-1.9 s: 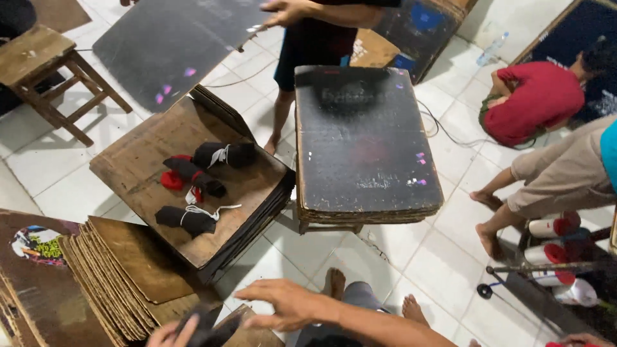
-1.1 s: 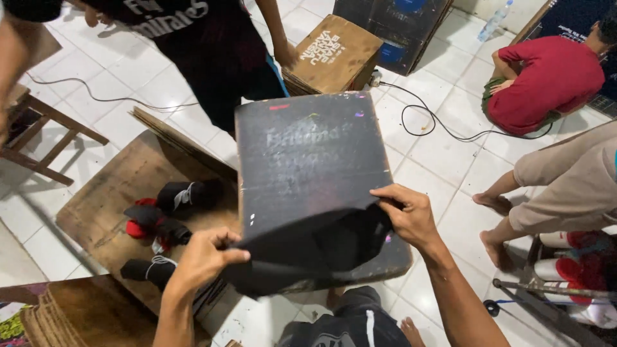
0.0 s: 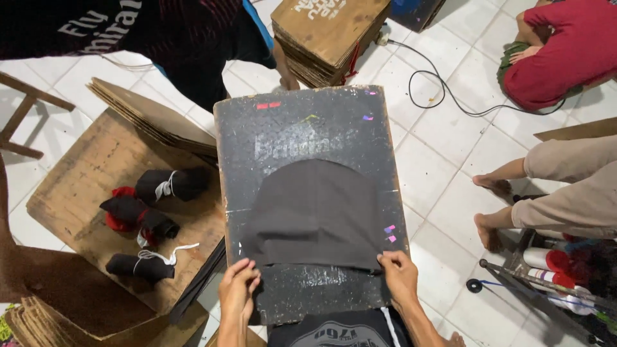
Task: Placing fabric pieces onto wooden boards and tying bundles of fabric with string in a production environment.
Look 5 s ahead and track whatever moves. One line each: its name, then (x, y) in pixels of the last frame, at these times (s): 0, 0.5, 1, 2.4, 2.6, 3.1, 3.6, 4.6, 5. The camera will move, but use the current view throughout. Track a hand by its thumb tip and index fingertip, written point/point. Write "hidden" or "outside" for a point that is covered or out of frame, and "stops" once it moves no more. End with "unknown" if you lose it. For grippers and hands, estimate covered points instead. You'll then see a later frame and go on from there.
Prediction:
black fabric sleeve piece: (314, 216) (317, 217) (318, 213) (302, 120) (301, 119) (303, 87) (305, 127) (305, 150) (307, 152)
left hand: (257, 266)/(249, 258) (254, 253)/(251, 259) (248, 245)/(240, 220) (244, 151)/(237, 142) (240, 145)/(233, 136) (233, 114)/(222, 103) (238, 169)/(235, 163) (236, 205)/(236, 200) (237, 208)/(237, 203)
right hand: (381, 255)/(382, 261) (385, 244)/(383, 233) (406, 216)/(405, 211) (369, 136)/(374, 115) (370, 133)/(371, 113) (372, 105)/(381, 79) (377, 155)/(385, 130) (384, 186)/(383, 177) (384, 188)/(383, 181)

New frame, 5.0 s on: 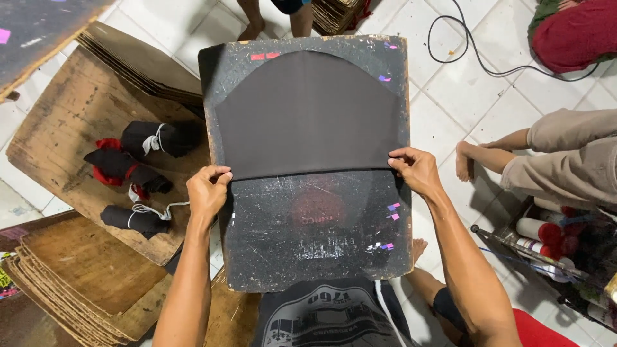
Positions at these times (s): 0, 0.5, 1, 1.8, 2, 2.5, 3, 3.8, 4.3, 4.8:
left hand: (229, 176)/(228, 170) (211, 126)/(204, 114) (227, 112)/(218, 111) (219, 122)/(213, 121) (213, 117)/(209, 118) (212, 120)/(210, 114) (197, 114)/(192, 104) (355, 192)/(344, 163) (298, 190)/(271, 168) (292, 152)/(261, 121)
right hand: (391, 163)/(391, 154) (404, 114)/(410, 101) (393, 102)/(398, 95) (400, 106)/(402, 100) (401, 107)/(403, 102) (403, 105)/(405, 99) (406, 104)/(411, 90) (351, 174)/(355, 147) (336, 191)/(340, 162) (366, 157)/(373, 130)

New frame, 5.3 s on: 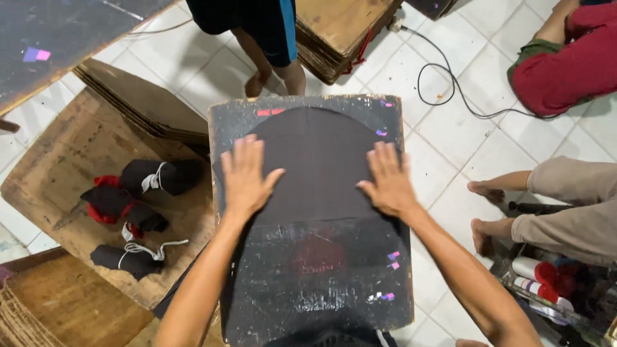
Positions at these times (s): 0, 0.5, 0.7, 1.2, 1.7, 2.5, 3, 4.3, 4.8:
black fabric sleeve piece: (311, 166) (308, 170) (313, 171) (313, 188) hidden hidden hidden hidden hidden
left hand: (282, 170)/(259, 139) (284, 176)/(256, 150) (281, 176)/(249, 154) (254, 298)/(221, 283) outside outside outside outside outside
right hand: (359, 183)/(369, 151) (326, 162)/(333, 130) (368, 170)/(380, 142) (322, 273)/(323, 244) outside outside outside outside outside

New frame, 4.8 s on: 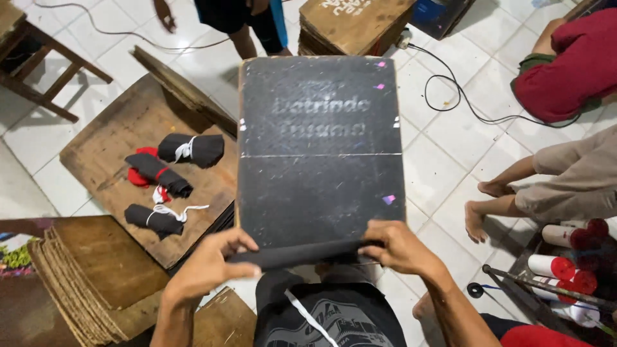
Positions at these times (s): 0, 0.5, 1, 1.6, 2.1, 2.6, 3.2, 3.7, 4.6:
black fabric sleeve piece: (301, 256) (334, 160) (319, 12) (317, 72) (317, 77) (315, 89) (314, 97) (316, 101) (315, 96)
left hand: (260, 272)/(256, 254) (225, 169)/(226, 161) (233, 36)/(230, 28) (258, 113)/(256, 102) (255, 126)/(255, 118) (251, 145)/(249, 137) (250, 153)/(249, 143) (253, 106)/(246, 96) (243, 105)/(241, 99)
right hand: (359, 252)/(368, 252) (432, 160)/(433, 152) (423, 31)/(423, 24) (378, 107)/(381, 101) (381, 127)/(382, 123) (384, 139)/(384, 134) (384, 149)/(385, 143) (383, 107)/(388, 97) (392, 104)/(397, 97)

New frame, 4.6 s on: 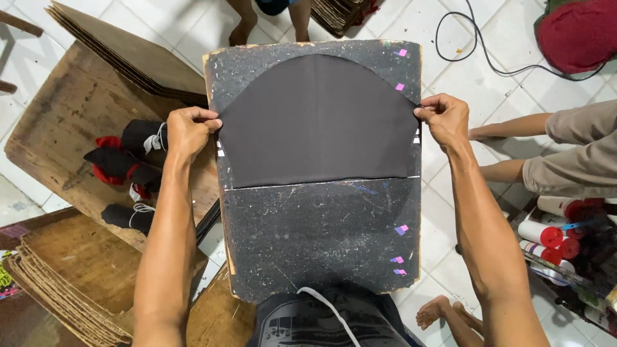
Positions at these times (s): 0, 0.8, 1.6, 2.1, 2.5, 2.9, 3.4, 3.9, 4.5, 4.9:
left hand: (220, 124)/(217, 114) (336, 185)/(335, 145) (325, 199)/(330, 180) (236, 187)/(239, 184) (233, 188)/(235, 187) (296, 164)/(282, 144) (318, 149)/(272, 125) (339, 177)/(296, 139) (291, 160)/(240, 157) (214, 132)/(169, 128)
right hand: (414, 112)/(421, 103) (373, 168)/(375, 151) (374, 186)/(372, 180) (298, 184)/(296, 183) (301, 184)/(297, 185) (293, 202)/(298, 201) (387, 145)/(405, 119) (345, 202)/(335, 171) (323, 144)/(319, 114) (264, 192)/(247, 169)

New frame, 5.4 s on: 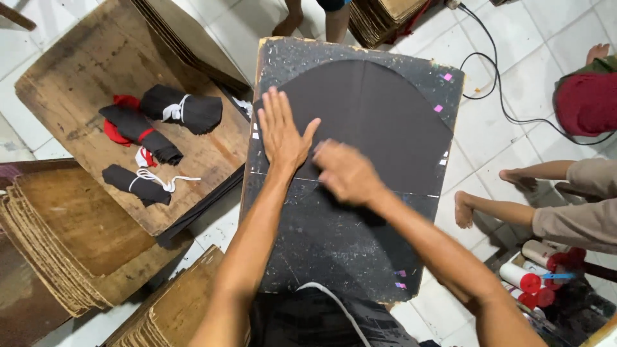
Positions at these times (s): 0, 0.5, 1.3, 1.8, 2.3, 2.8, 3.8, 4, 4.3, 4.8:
left hand: (318, 120)/(281, 92) (311, 126)/(272, 100) (336, 204)/(309, 171) (184, 333)/(170, 332) outside outside outside outside outside outside
right hand: (321, 177)/(316, 154) (395, 143)/(418, 117) (337, 217)/(336, 187) (269, 321)/(257, 309) outside/(243, 335) outside outside outside outside outside/(413, 345)

